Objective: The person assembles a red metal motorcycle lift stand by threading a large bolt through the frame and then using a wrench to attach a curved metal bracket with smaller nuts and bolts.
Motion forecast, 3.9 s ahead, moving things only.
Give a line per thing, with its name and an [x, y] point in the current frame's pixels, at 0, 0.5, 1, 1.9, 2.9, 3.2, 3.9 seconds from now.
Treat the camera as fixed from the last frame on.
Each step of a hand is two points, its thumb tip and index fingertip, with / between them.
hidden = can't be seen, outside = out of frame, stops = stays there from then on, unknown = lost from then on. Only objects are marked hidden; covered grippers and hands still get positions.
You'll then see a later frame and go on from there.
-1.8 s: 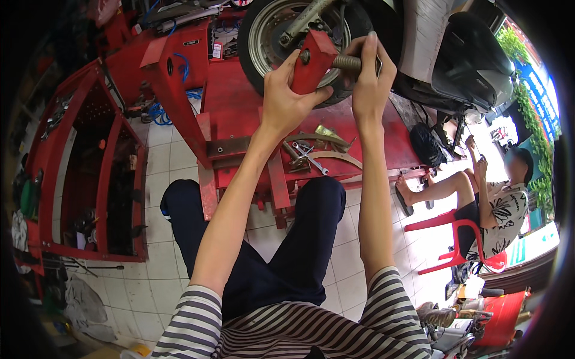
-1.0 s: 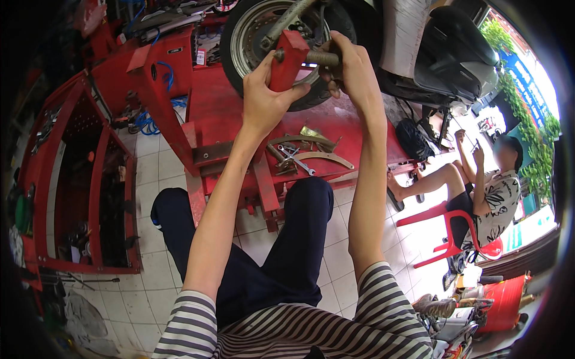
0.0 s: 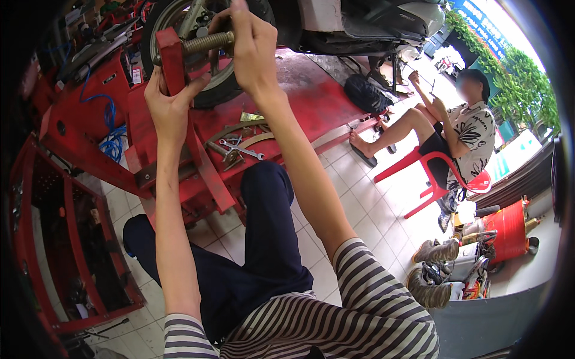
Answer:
large threaded bolt with star-shaped knob: [203, 43] [200, 41] [215, 46] [209, 42] [198, 43] [203, 43] [211, 41]
left hand: [204, 77]/[189, 66] [205, 75]/[189, 68] [215, 75]/[195, 50] [211, 75]/[192, 52] [204, 76]/[190, 65] [208, 75]/[191, 57] [212, 73]/[193, 49]
right hand: [227, 12]/[218, 31] [221, 11]/[214, 25] [236, 35]/[231, 34] [227, 6]/[214, 36] [224, 36]/[214, 24] [251, 18]/[230, 18] [232, 10]/[217, 25]

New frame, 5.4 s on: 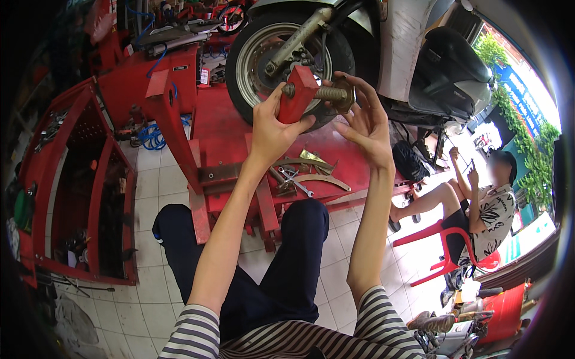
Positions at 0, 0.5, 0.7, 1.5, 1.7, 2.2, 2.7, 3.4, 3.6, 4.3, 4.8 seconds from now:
right hand: [340, 118]/[349, 76] [344, 99]/[341, 74] [341, 99]/[331, 81] [341, 103]/[341, 71] [339, 97]/[343, 70] [343, 99]/[342, 73] [357, 92]/[354, 76] [359, 92]/[347, 82] [352, 105]/[365, 73] [340, 113]/[358, 75] [342, 111]/[356, 76]

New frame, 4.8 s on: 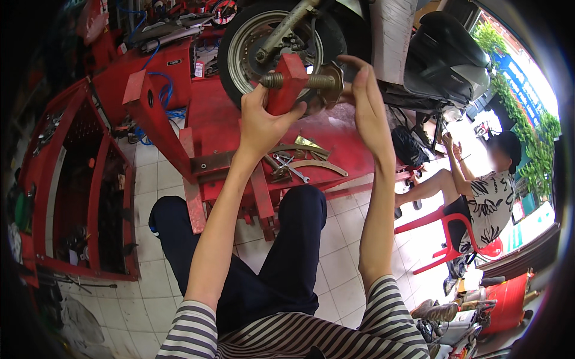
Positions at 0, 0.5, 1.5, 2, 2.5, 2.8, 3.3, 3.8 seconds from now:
large threaded bolt with star-shaped knob: [311, 81] [316, 83] [323, 95] [322, 93] [325, 90] [321, 87] stops
left hand: [304, 107]/[291, 83] [306, 108]/[294, 85] [309, 120]/[302, 96] [309, 117]/[300, 93] [311, 113]/[301, 88] [305, 112]/[297, 91] stops
right hand: [328, 90]/[342, 56] [332, 88]/[341, 58] [339, 104]/[353, 62] [343, 98]/[357, 64] [353, 96]/[355, 67] [335, 108]/[348, 69] [352, 95]/[346, 53] [340, 85]/[340, 59]

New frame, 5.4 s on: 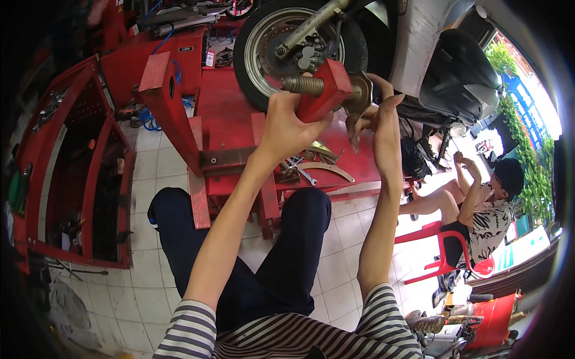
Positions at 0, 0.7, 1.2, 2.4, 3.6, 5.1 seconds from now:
large threaded bolt with star-shaped knob: [320, 87] [304, 71] [300, 55] stops
large threaded bolt with star-shaped knob: [286, 168] [286, 168] [286, 168] [283, 160] [323, 125] [126, 77]
left hand: [330, 115]/[322, 90] [318, 108]/[309, 82] [319, 104]/[310, 75] [248, 175]/[219, 175] [254, 194]/[242, 194] [85, 83]/[110, 76]
right hand: [397, 91]/[361, 79] [380, 69]/[349, 66] [390, 78]/[354, 77] [294, 175]/[292, 166] [314, 143]/[322, 150] [157, 75]/[175, 61]

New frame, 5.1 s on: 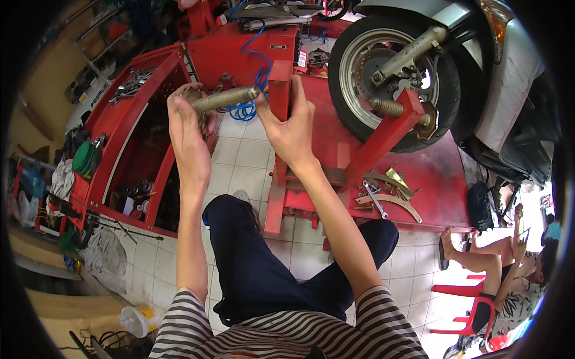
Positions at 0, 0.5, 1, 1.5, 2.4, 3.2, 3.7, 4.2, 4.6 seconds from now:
large threaded bolt with star-shaped knob: [221, 100] [232, 98] [223, 107] [225, 101] [230, 97] [228, 99] [234, 96] [228, 103] [223, 104]
left hand: [174, 97]/[201, 88] [183, 85]/[209, 78] [162, 106]/[195, 64] [192, 84]/[207, 65] [176, 112]/[206, 82] [171, 105]/[200, 79] [184, 107]/[208, 85] [163, 113]/[197, 92] [199, 126]/[188, 85]
right hand: [253, 98]/[272, 85] [256, 110]/[268, 95] [243, 120]/[259, 98] [231, 113]/[257, 58] [224, 111]/[273, 66] [220, 112]/[269, 68] [227, 104]/[276, 70] [226, 111]/[274, 79] [221, 109]/[273, 73]

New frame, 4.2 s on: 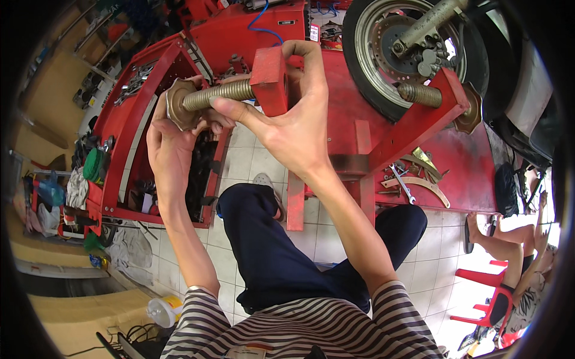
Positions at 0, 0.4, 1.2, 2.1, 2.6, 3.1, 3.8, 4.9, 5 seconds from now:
large threaded bolt with star-shaped knob: [218, 94] [213, 96] [204, 95] [212, 94] [212, 92] [212, 93] [214, 93] stops
left hand: [147, 119]/[189, 84] [188, 127]/[176, 79] [143, 99]/[175, 65] [189, 117]/[172, 71] [179, 120]/[173, 71] [174, 116]/[180, 73] [188, 126]/[175, 73] [159, 107]/[193, 83] [158, 110]/[193, 89]
right hand: [217, 105]/[273, 58] [208, 105]/[270, 50] [214, 102]/[266, 48] [214, 97]/[256, 51] [214, 95]/[249, 56] [214, 90]/[254, 50] [215, 96]/[245, 58] [218, 96]/[262, 57] [218, 97]/[261, 57]

